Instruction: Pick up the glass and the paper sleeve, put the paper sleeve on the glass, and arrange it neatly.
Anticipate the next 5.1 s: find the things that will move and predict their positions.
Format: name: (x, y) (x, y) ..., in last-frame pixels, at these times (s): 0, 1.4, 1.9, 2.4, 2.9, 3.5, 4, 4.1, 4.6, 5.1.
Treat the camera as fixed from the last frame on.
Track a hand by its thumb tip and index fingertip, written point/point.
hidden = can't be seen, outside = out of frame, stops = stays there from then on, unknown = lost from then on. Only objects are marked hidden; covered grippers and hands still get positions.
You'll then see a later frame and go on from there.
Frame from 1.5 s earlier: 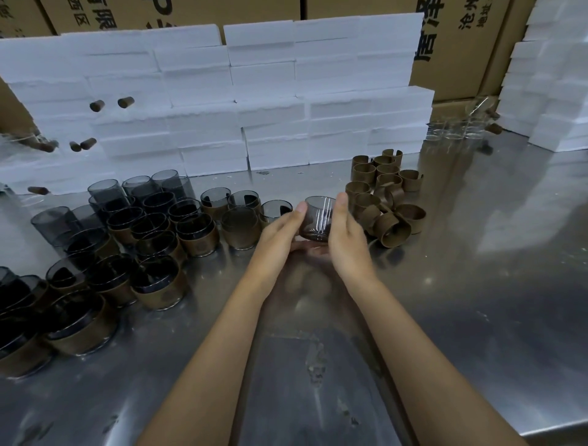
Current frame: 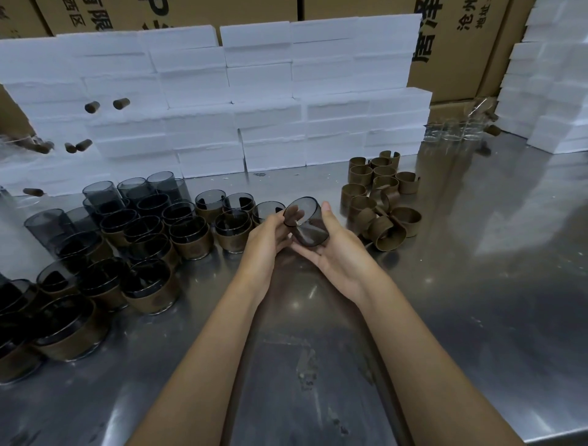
smoky gray glass: (306, 222) (307, 223) (300, 228) (301, 233) (300, 230) (299, 230) (305, 231) (301, 231) (313, 260) (319, 266)
brown paper sleeve: (388, 234) (388, 234) (370, 230) (352, 227) (302, 225) (301, 236) (305, 244) (301, 244) (313, 264) (319, 265)
left hand: (280, 219)/(299, 211) (288, 206)/(310, 219) (300, 218)/(303, 212) (283, 203)/(300, 214) (298, 220)/(302, 216) (305, 233)/(298, 217) (296, 213)/(304, 218) (288, 208)/(306, 219) (300, 223)/(303, 239) (313, 221)/(321, 234)
right hand: (321, 206)/(301, 217) (289, 211)/(313, 210) (388, 201)/(380, 195) (361, 216)/(356, 211) (306, 207)/(299, 205) (322, 212)/(298, 218) (324, 218)/(310, 224) (320, 223)/(307, 226) (314, 223)/(316, 238) (314, 226)/(325, 241)

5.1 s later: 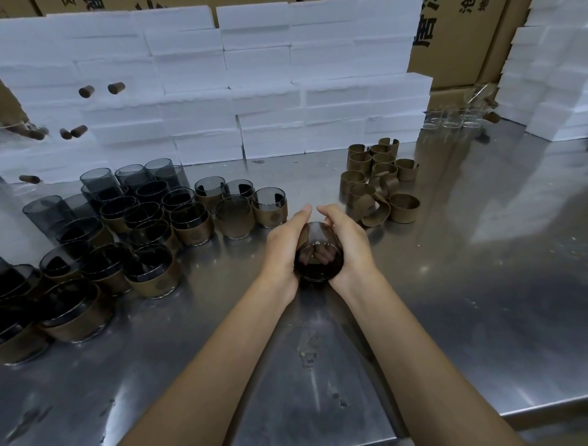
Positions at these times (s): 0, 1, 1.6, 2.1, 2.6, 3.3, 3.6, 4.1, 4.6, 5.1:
smoky gray glass: (319, 252) (331, 221) (300, 202) (290, 223) (259, 221) stops
brown paper sleeve: (319, 250) (333, 220) (300, 205) (292, 234) (277, 234) (256, 233) stops
smoky gray glass: (160, 171) (160, 171) (160, 171) (160, 171) (160, 171) (166, 172) (183, 151) (306, 176) (325, 210) (322, 203)
left hand: (314, 207)/(321, 220) (327, 214)/(323, 213) (274, 200)/(301, 204) (305, 215)/(281, 206) (275, 211)/(243, 197) (184, 183)/(175, 180) (181, 146)/(179, 149) (301, 136)/(298, 163) (308, 184)/(299, 191) (337, 186)/(335, 201)
right hand: (314, 212)/(325, 226) (357, 190)/(335, 190) (299, 209)/(303, 196) (295, 242)/(302, 215) (297, 239)/(304, 220) (315, 221)/(308, 221) (315, 222)/(307, 222) (353, 175)/(328, 188) (347, 183)/(307, 203) (336, 178)/(321, 197)

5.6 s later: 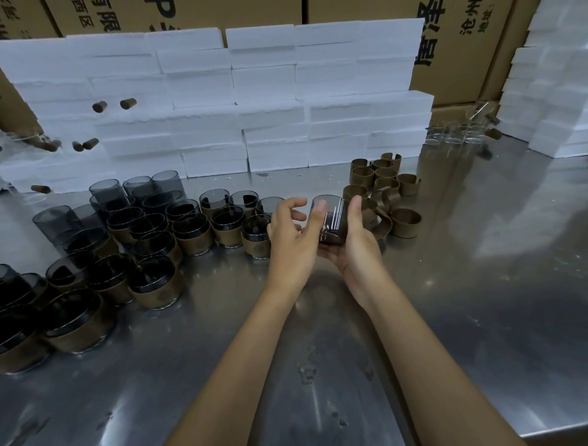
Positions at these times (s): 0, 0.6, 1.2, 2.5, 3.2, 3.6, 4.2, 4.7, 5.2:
smoky gray glass: (330, 220) (323, 221) (319, 216) (322, 223) (321, 230) (313, 232) (318, 231) (318, 231) (318, 237)
brown paper sleeve: (378, 223) (378, 223) (378, 223) (378, 223) (372, 225) (369, 226) (324, 228) (321, 233) (319, 242)
left hand: (322, 202)/(310, 201) (325, 192)/(342, 208) (300, 204)/(309, 196) (312, 208)/(315, 199) (323, 220)/(321, 217) (320, 223)/(316, 215) (325, 214)/(325, 213) (323, 217)/(324, 214) (311, 214)/(319, 217)
right hand: (354, 198)/(310, 214) (321, 198)/(303, 209) (342, 205)/(322, 206) (332, 206)/(325, 211) (364, 213)/(356, 213) (378, 217)/(378, 214) (324, 215)/(322, 203) (333, 204)/(311, 220) (338, 217)/(322, 223)

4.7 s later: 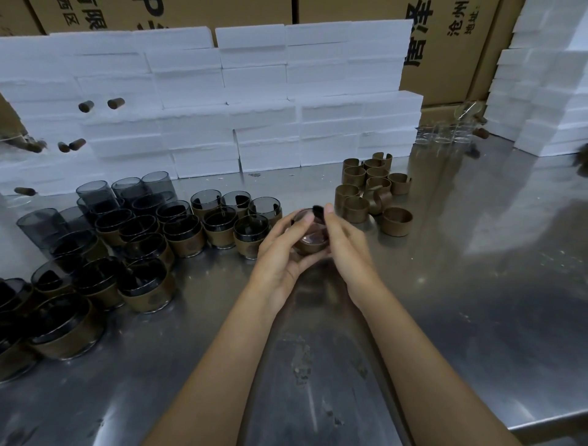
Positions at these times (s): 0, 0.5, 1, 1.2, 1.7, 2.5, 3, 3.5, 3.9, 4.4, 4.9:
smoky gray glass: (311, 231) (311, 237) (329, 261) (330, 265) (338, 254) (312, 210) (309, 230) (281, 236) (271, 231) stops
brown paper sleeve: (314, 233) (312, 241) (329, 259) (330, 261) (339, 251) (312, 211) (310, 241) (288, 240) (271, 240) stops
smoky gray glass: (157, 185) (157, 185) (157, 185) (157, 185) (157, 185) (157, 185) (157, 185) (157, 185) (162, 185) (166, 185) (235, 153)
left hand: (315, 216)/(317, 214) (304, 214)/(311, 217) (317, 221)/(327, 235) (318, 219)/(330, 232) (333, 208)/(335, 229) (287, 211)/(309, 209) (320, 230)/(307, 203) (281, 232)/(289, 212) (180, 174)/(173, 162) (172, 192)/(167, 191) (235, 141)/(226, 141)
right hand: (325, 204)/(303, 219) (331, 216)/(314, 223) (327, 221)/(332, 233) (322, 222)/(333, 237) (347, 204)/(356, 229) (295, 221)/(319, 193) (303, 251)/(318, 221) (296, 250)/(305, 218) (317, 235)/(316, 222) (319, 229)/(315, 217) (319, 219)/(316, 221)

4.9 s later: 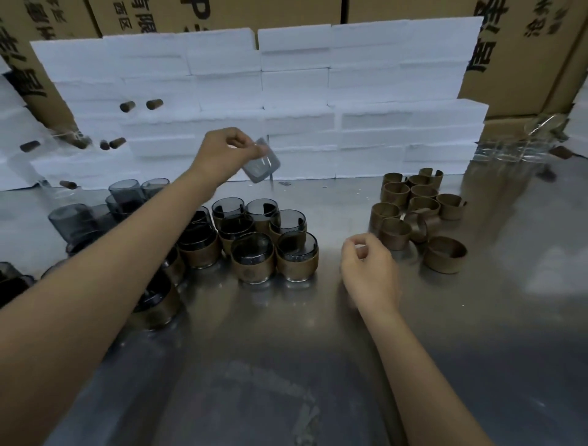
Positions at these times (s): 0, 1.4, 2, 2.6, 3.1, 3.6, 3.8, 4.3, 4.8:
smoky gray glass: (260, 161) (337, 280) (337, 271) (340, 284) (355, 277) (341, 288) (349, 289) (366, 288) (351, 279)
left hand: (261, 148)/(252, 147) (359, 263)/(351, 260) (315, 261)/(318, 259) (329, 251)/(350, 270) (325, 263)/(347, 251) (327, 253)/(336, 259) (314, 260)/(326, 259) (331, 256)/(357, 267) (340, 253)/(347, 245)
right hand: (348, 242)/(344, 243) (355, 258)/(361, 257) (369, 262)/(348, 264) (368, 258)/(339, 262) (383, 255)/(356, 256) (343, 267)/(344, 251) (343, 267)/(353, 252) (347, 265)/(360, 267) (427, 257)/(440, 241)

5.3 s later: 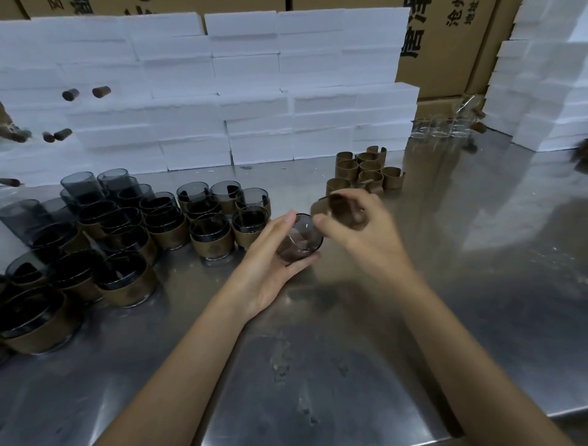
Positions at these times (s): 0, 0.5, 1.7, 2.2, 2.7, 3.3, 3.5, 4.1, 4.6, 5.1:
smoky gray glass: (300, 236) (302, 237) (302, 240) (302, 265) (302, 276) (325, 251) (296, 224) (295, 235) (252, 252) (255, 258)
brown paper sleeve: (338, 212) (306, 233) (316, 241) (302, 268) (301, 269) (328, 250) (296, 224) (295, 243) (253, 263) (256, 270)
left hand: (294, 211)/(305, 219) (308, 230)/(307, 220) (316, 245)/(299, 214) (268, 219)/(279, 247) (272, 215)/(268, 250) (340, 249)/(314, 225) (279, 218)/(298, 216) (262, 229)/(274, 217) (218, 195)/(226, 212) (89, 159)/(104, 164)
right hand: (315, 219)/(329, 196) (303, 195)/(304, 196) (317, 222)/(303, 225) (298, 216)/(300, 235) (282, 218)/(303, 245) (357, 197)/(330, 219) (320, 202)/(310, 204) (277, 250)/(296, 221) (229, 263)/(254, 224) (306, 198)/(299, 213)

